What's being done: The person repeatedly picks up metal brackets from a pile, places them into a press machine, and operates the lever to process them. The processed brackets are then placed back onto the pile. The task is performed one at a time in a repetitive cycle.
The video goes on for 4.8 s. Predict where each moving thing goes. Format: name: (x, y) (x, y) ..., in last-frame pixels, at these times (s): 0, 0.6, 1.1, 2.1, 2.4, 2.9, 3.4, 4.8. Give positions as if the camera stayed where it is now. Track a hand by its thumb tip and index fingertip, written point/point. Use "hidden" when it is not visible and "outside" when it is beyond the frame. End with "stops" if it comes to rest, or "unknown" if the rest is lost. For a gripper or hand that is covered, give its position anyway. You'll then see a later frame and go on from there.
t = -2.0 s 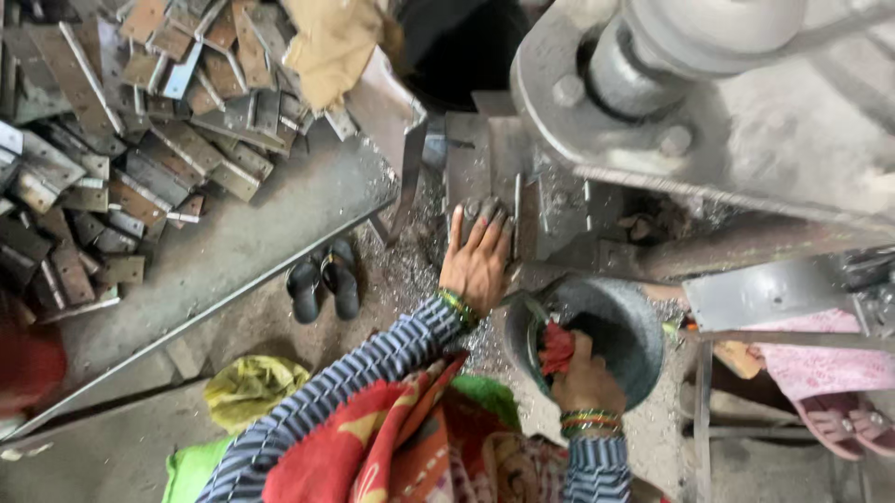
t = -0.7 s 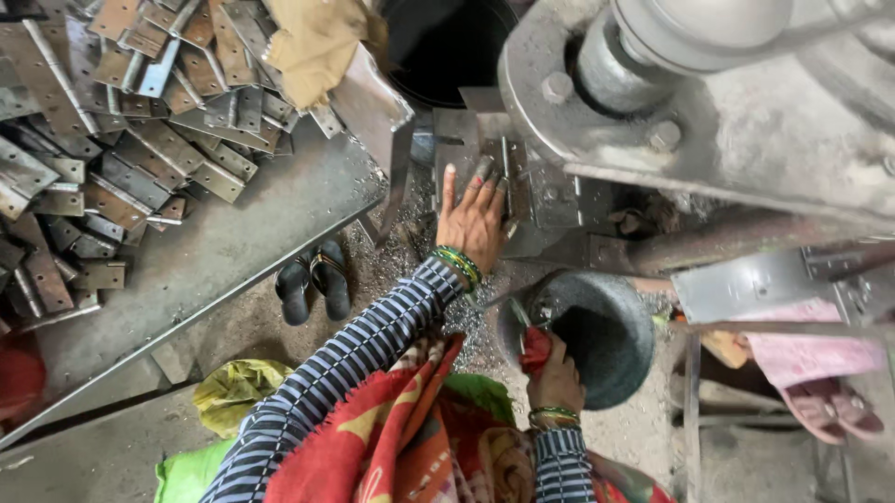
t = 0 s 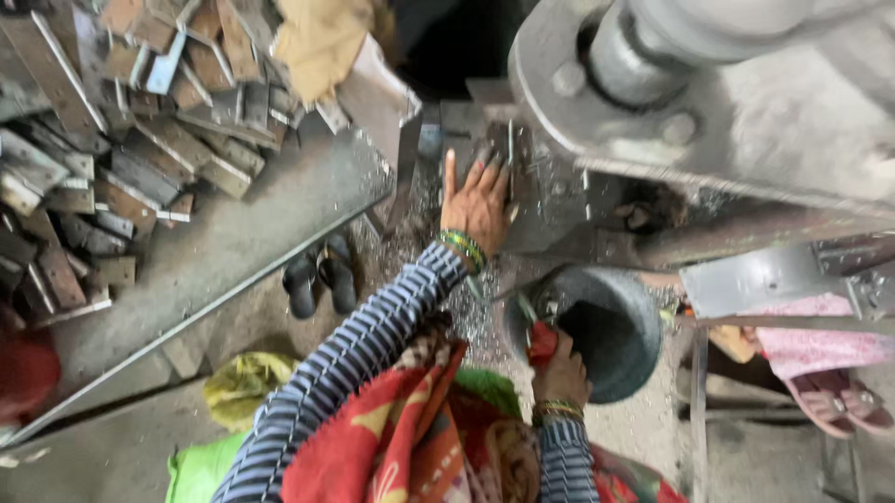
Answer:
steel hinge: (509, 161) (512, 161) (513, 182) (509, 181) (511, 159) (506, 140) (505, 132) (537, 211)
left hand: (514, 209)/(503, 167) (509, 206)/(508, 168) (496, 238)/(500, 192) (495, 235)/(500, 187) (504, 205)/(505, 165) (502, 177)/(502, 140) (492, 168)/(499, 135) (532, 237)/(528, 201)

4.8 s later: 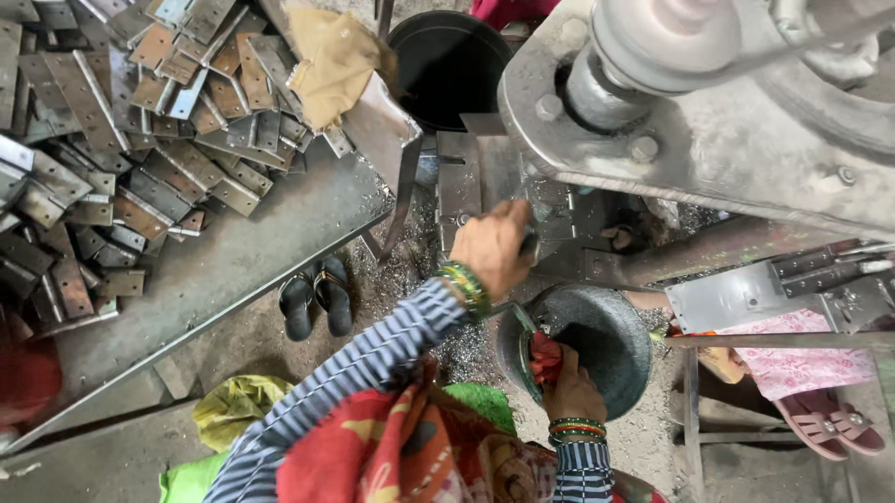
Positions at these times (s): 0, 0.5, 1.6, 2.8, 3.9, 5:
steel hinge: (526, 235) (513, 244) (503, 209) (503, 191) (499, 166) hidden
left hand: (522, 260)/(518, 226) (513, 299)/(497, 245) (496, 255)/(493, 216) (500, 232)/(498, 197) (482, 237)/(492, 217) (264, 191)/(242, 176)

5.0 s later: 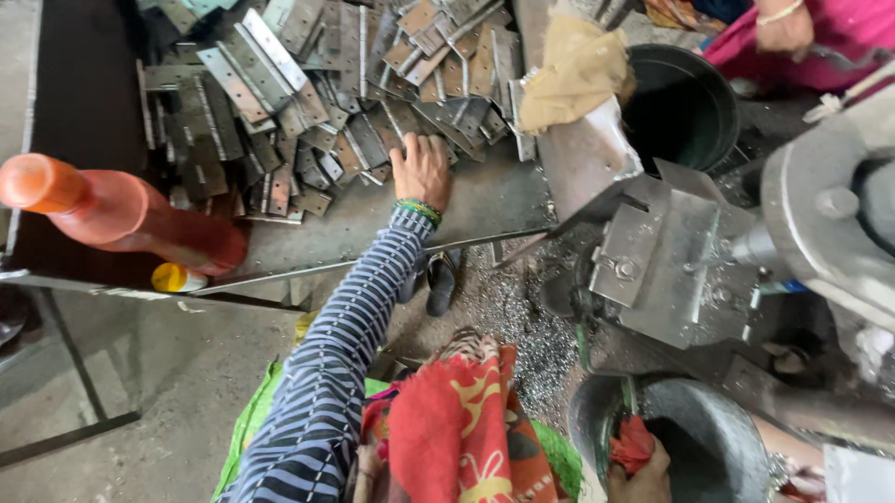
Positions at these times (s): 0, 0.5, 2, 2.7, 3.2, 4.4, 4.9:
lever handle wrapped in red cloth: (629, 443) (623, 439) (640, 462) (631, 434) (627, 439) (642, 437) (627, 442)
bunch of tarnished hinges: hidden hidden (423, 44) (444, 146) (447, 152) (442, 202) (442, 202)
left hand: (441, 169)/(431, 149) (421, 195)/(421, 172) (450, 78)/(445, 16) (463, 217)/(453, 168) (470, 190)/(499, 165) (654, 358)/(650, 293) (645, 346)/(648, 287)
right hand: (616, 462)/(652, 431) (608, 464)/(652, 436) (626, 483)/(665, 453) (616, 460)/(658, 430) (612, 464)/(653, 434) (633, 467)/(670, 446) (617, 475)/(654, 439)

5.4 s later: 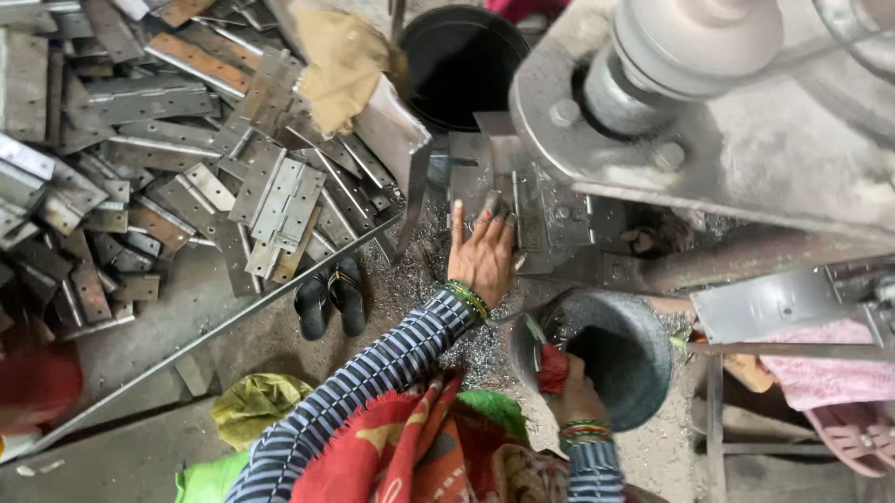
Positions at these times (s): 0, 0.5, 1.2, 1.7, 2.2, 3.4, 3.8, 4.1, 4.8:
steel hinge: (515, 212) (515, 211) (516, 184) (512, 165) (533, 278) (515, 237) (518, 232) (518, 229) (519, 195)
left hand: (518, 257)/(508, 220) (510, 258)/(508, 216) (514, 224)/(508, 186) (514, 207)/(510, 161) (503, 287)/(528, 277) (508, 271)/(505, 227) (509, 270)/(505, 230) (517, 277)/(508, 228) (512, 231)/(510, 193)

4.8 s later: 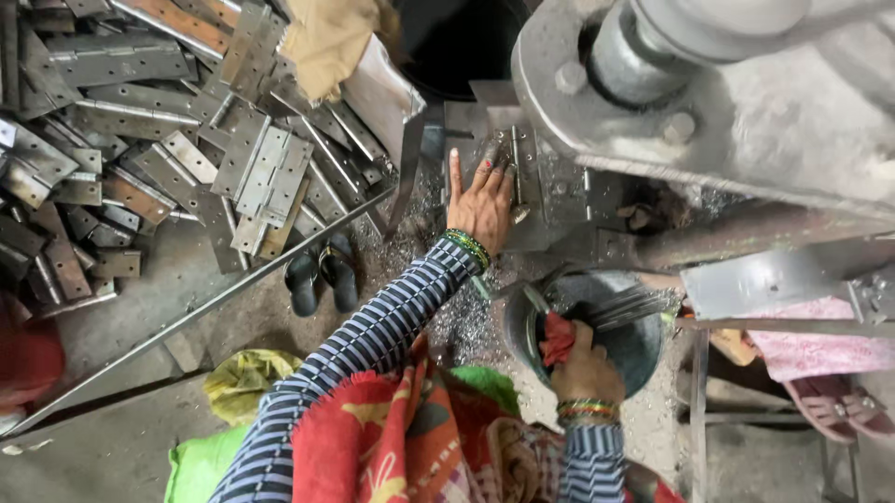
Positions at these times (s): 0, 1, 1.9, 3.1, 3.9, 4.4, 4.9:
steel hinge: (516, 168) (514, 134) hidden hidden hidden hidden hidden
pale silver hinge: (266, 168) (266, 168) (264, 149) (516, 216) (516, 204) (514, 188) (514, 168)
left hand: (508, 205)/(507, 166) (506, 195)/(507, 168) (304, 191)/(264, 154) (527, 257)/(509, 207) (516, 256)/(506, 205) (506, 241)/(504, 189) (521, 221)/(509, 174)
right hand: (559, 369)/(576, 329) (536, 357)/(559, 326) (543, 360)/(565, 320) (543, 360)/(567, 324) (548, 358)/(572, 336) stops

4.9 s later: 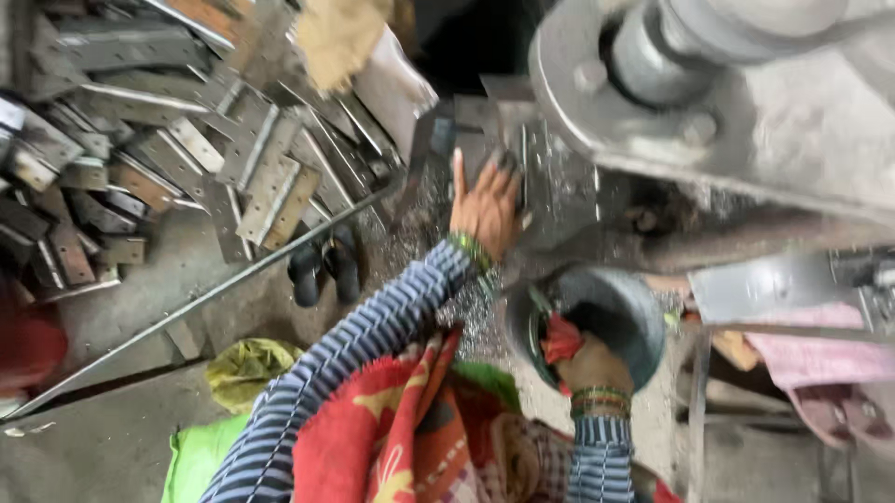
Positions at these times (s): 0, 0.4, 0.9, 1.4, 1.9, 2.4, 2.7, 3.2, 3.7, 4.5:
lever handle wrapped in red cloth: (559, 338) (543, 342) (541, 344) (538, 342) (553, 336) (550, 338) (548, 339) (541, 341) (542, 343) (551, 338)
pale silver hinge: (524, 165) (525, 160) (518, 137) (514, 137) (535, 220) (535, 194) (520, 208) (523, 199) stops
left hand: (527, 218)/(517, 171) (534, 205)/(519, 157) (525, 187)/(512, 131) (525, 189)/(515, 137) (522, 269)/(517, 218) (540, 227)/(532, 199) (530, 268)/(517, 214) (525, 257)/(513, 199) (526, 250)/(513, 205) (524, 241)/(513, 202)
right hand: (553, 355)/(570, 345) (538, 340)/(551, 328) (535, 349)/(553, 335) (534, 351)/(552, 331) (546, 350)/(565, 336) (543, 354)/(564, 335) (540, 351)/(560, 337) (534, 351)/(552, 336) (534, 353)/(551, 333) (545, 344)/(550, 330)

